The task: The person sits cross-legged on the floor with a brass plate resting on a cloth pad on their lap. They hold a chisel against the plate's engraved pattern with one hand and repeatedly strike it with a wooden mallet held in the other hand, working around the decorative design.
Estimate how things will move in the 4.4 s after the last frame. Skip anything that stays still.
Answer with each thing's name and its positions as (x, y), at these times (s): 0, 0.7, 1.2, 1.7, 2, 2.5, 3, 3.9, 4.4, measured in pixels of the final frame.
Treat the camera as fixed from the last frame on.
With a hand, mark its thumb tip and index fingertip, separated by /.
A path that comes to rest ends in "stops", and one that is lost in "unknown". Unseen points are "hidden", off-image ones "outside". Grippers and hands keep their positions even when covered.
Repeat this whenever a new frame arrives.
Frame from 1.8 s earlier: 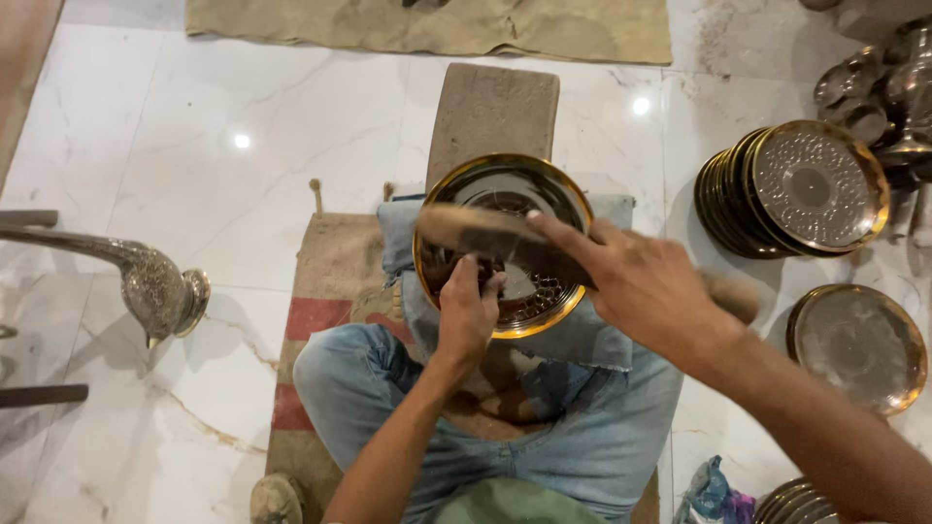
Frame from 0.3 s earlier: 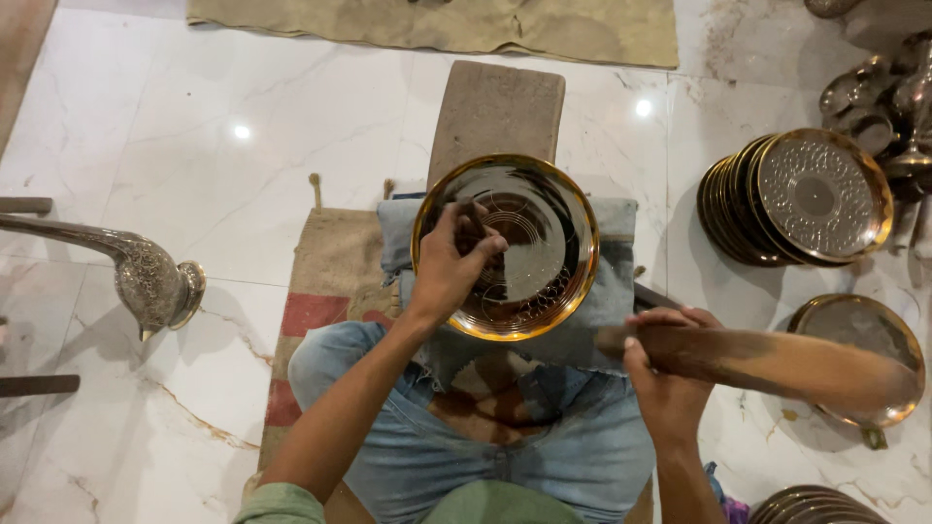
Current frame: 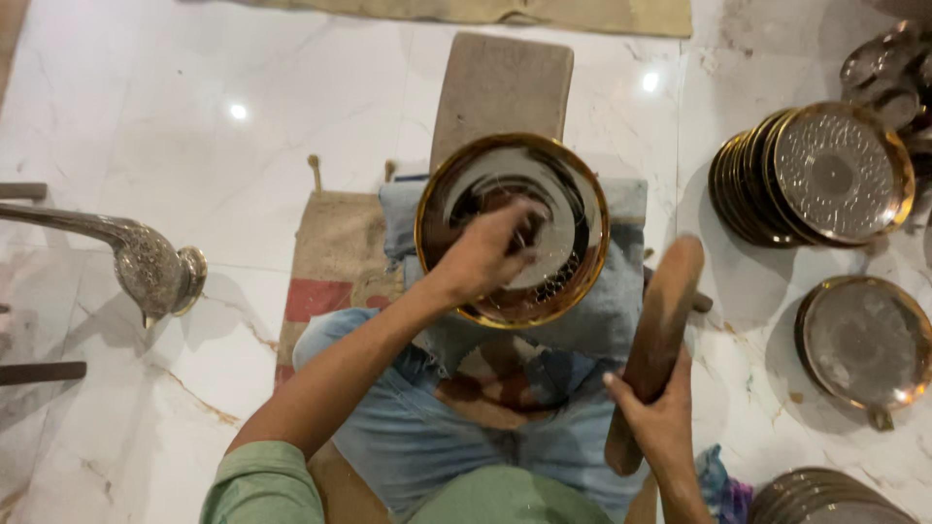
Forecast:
wooden mallet stick: (654, 354) (728, 335) (631, 262) (581, 223) (662, 226) (601, 210) (704, 234) (653, 279) (629, 266)
small metal chisel: (524, 227) (559, 262) (540, 242) (479, 258) (474, 259) (479, 253) (519, 233) (542, 248) (536, 250)
left hand: (539, 254)/(543, 212) (540, 281)/(579, 258) (531, 266)/(553, 233) (497, 258)/(481, 248) (497, 255)/(483, 251) (505, 249)/(487, 246) (525, 248)/(526, 216) (537, 267)/(560, 231) (528, 269)/(550, 240)
right hand: (612, 377)/(669, 331) (667, 336)/(726, 322) (640, 310)/(647, 239) (583, 223)/(512, 177) (621, 241)/(526, 192) (605, 224)/(509, 186) (674, 244)/(614, 192) (646, 327)/(683, 264) (649, 316)/(652, 244)

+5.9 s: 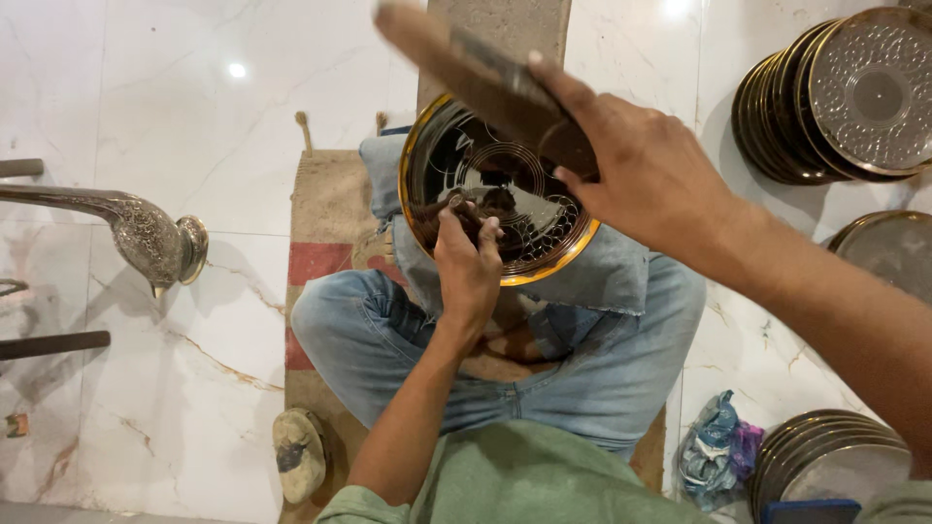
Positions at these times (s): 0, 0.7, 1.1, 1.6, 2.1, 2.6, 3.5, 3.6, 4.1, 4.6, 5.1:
wooden mallet stick: (532, 116) (697, 216) (667, 275) (657, 320) (638, 253) (656, 204) (581, 187) (626, 184) (654, 170) (580, 123) (694, 216)
small metal chisel: (467, 218) (518, 206) (551, 231) (537, 201) (536, 220) (485, 201) (459, 237) (466, 226) (473, 236) (496, 202) (538, 202)
left hand: (492, 219)/(475, 215) (513, 224)/(533, 195) (538, 256)/(578, 225) (529, 229)/(554, 185) (520, 237)/(559, 211) (493, 215)/(492, 182) (484, 225)/(459, 219) (493, 222)/(470, 217) (493, 225)/(469, 207) (513, 214)/(505, 195) (541, 219)/(544, 190)
right hand: (560, 167)/(536, 50) (676, 249)/(637, 176) (635, 320)/(690, 258) (613, 343)/(689, 297) (620, 309)/(674, 247) (655, 236)/(612, 178) (569, 199)/(493, 164) (594, 185)/(514, 138) (601, 188)/(495, 149) (605, 179)/(586, 68) (690, 245)/(661, 177)

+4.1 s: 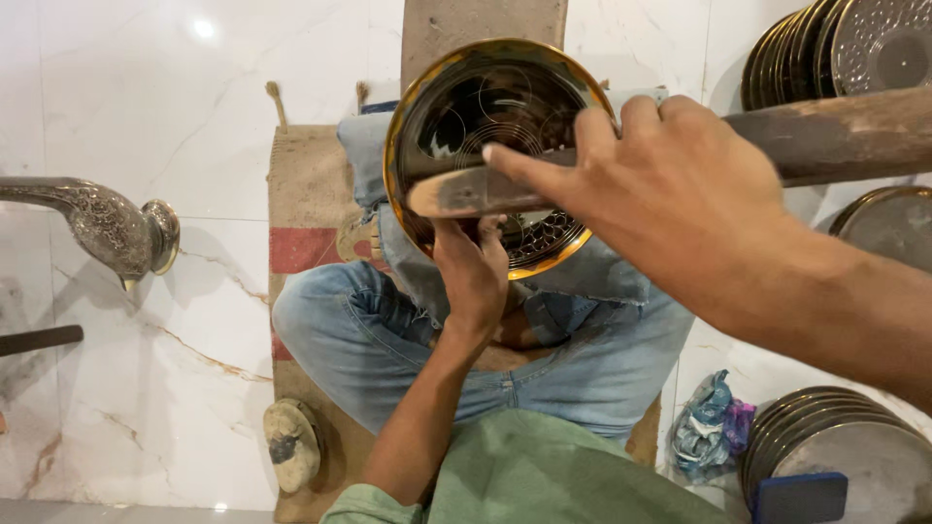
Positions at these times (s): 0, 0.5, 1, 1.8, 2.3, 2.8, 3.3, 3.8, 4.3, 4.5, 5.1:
wooden mallet stick: (684, 160) (600, 104) (716, 204) (647, 278) (610, 330) (604, 306) (615, 314) (623, 339) (610, 334) (611, 342) (607, 326)
small metal chisel: (469, 227) (494, 189) (541, 187) (571, 232) (432, 166) (412, 171) (431, 184) (445, 182) (445, 188) (429, 185) (442, 147)
left hand: (491, 214)/(465, 195) (513, 202)/(504, 181) (544, 207)/(547, 175) (547, 248)/(584, 227) (459, 161)/(441, 146) (447, 165)/(428, 148) (465, 171)/(445, 153) (476, 172)/(457, 153) (471, 179)/(455, 161) (462, 177)/(446, 159) (480, 160)/(462, 135)
right hand: (619, 179)/(497, 134) (625, 170)/(610, 36) (710, 236)/(680, 160) (648, 325)/(683, 265) (570, 345)/(619, 298) (567, 316)/(612, 260) (564, 320)/(616, 252) (580, 332)/(606, 282) (573, 325)/(606, 283) (567, 346)/(625, 292) (557, 343)/(616, 290)

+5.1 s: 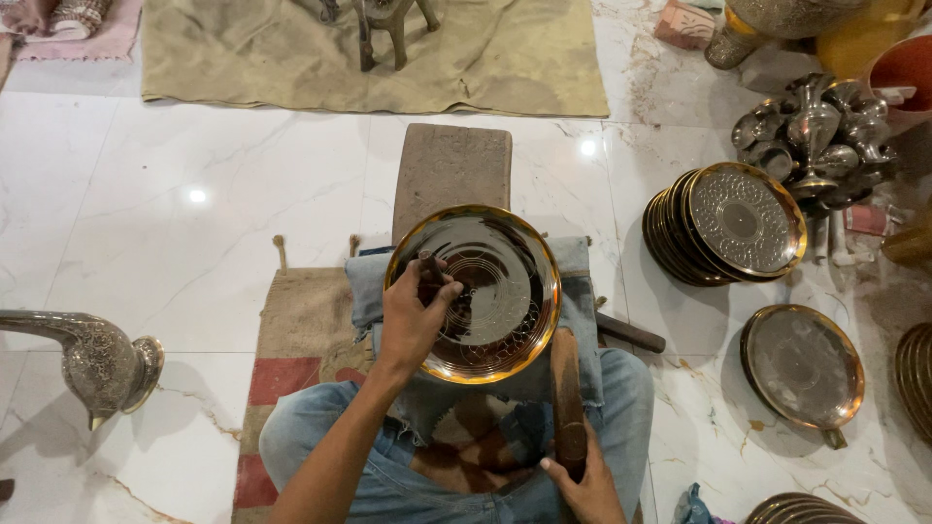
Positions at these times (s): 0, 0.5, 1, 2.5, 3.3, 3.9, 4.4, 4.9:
wooden mallet stick: (569, 422) (571, 432) (616, 403) (596, 391) (598, 290) (553, 262) (609, 340) (617, 384)
small metal chisel: (430, 277) (462, 276) (512, 301) (527, 328) (502, 295) (465, 299) (513, 310) (513, 300)
left hand: (457, 285)/(444, 269) (486, 289)/(472, 258) (510, 321)/(530, 281) (515, 343)/(552, 328) (505, 315)/(513, 288) (482, 309)/(471, 286) (509, 332)/(528, 302) (506, 321)/(526, 290)
right hand: (529, 441)/(573, 391) (534, 451)/(572, 395) (576, 435)/(616, 387) (586, 429)/(621, 381) (597, 336)/(615, 266) (575, 302)/(562, 228) (605, 384)/(629, 325) (593, 408)/(634, 353)

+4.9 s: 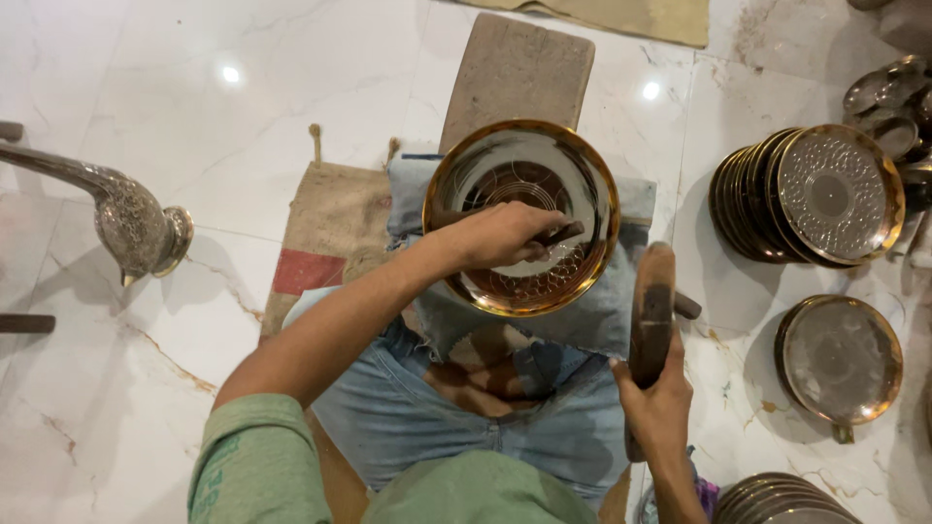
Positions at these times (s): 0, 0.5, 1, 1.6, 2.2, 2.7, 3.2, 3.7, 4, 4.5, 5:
wooden mallet stick: (650, 342) (679, 313) (628, 202) (592, 213) (662, 249) (644, 317) (699, 291) (624, 213) (664, 242) (550, 190) (636, 255)
small metal chisel: (559, 234) (559, 247) (516, 223) (480, 235) (544, 240) (543, 232) (549, 239) (516, 228) (477, 238) (488, 232) (543, 244)
left hand: (547, 255)/(576, 226) (539, 262)/(582, 236) (517, 240)/(520, 207) (501, 240)/(487, 234) (532, 259)/(557, 233) (540, 256)/(560, 226) (533, 259)/(563, 229) (509, 244)/(524, 213) (495, 243)/(482, 222) (502, 248)/(492, 225) (530, 263)/(551, 239)
right hand: (616, 360)/(676, 314) (630, 328)/(700, 291) (633, 249)/(650, 169) (603, 229)/(554, 155) (643, 300)/(693, 240) (612, 357)/(670, 308) (635, 316)/(721, 278) (633, 260)/(649, 183) (618, 230)/(551, 176) (595, 240)/(565, 149) (630, 307)/(663, 241)

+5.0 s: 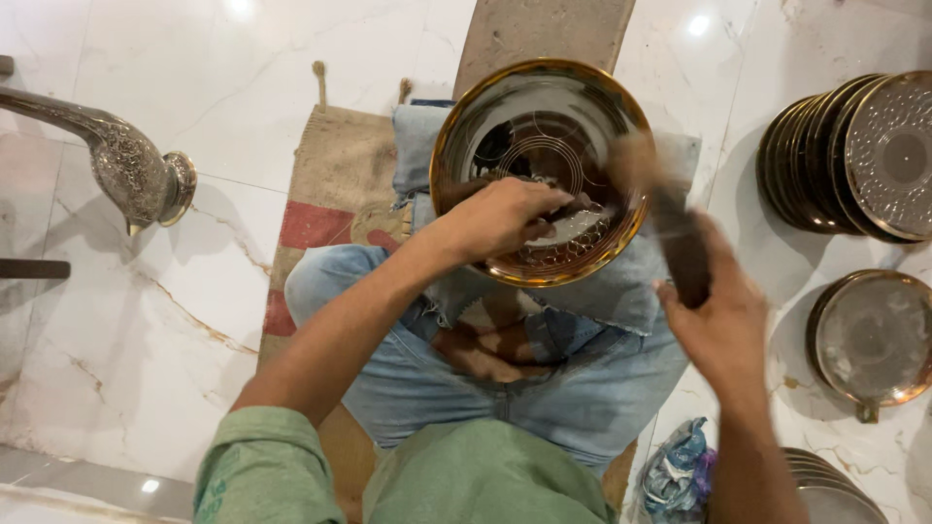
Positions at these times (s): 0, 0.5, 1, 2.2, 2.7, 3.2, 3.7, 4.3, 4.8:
wooden mallet stick: (670, 226) (665, 252) (695, 226) (683, 200) (603, 159) (680, 248) (647, 279) (649, 251) (697, 219)
small metal chisel: (565, 208) (539, 186) (523, 192) (469, 244) (503, 201) (559, 223) (576, 232) (511, 186) (493, 203)
left hand: (548, 228)/(574, 202) (538, 209)/(550, 162) (526, 211)/(535, 170) (493, 230)/(474, 218) (521, 219)/(509, 209) (547, 242)/(567, 223) (553, 252)/(586, 229) (521, 211)/(514, 169) (504, 214)/(499, 189)
right hand: (657, 283)/(705, 211) (653, 306)/(703, 238) (675, 244)/(653, 172) (615, 216)/(516, 165) (636, 209)/(619, 108) (646, 300)/(710, 236) (647, 321)/(688, 270) (625, 304)/(681, 245) (656, 207)/(612, 124)

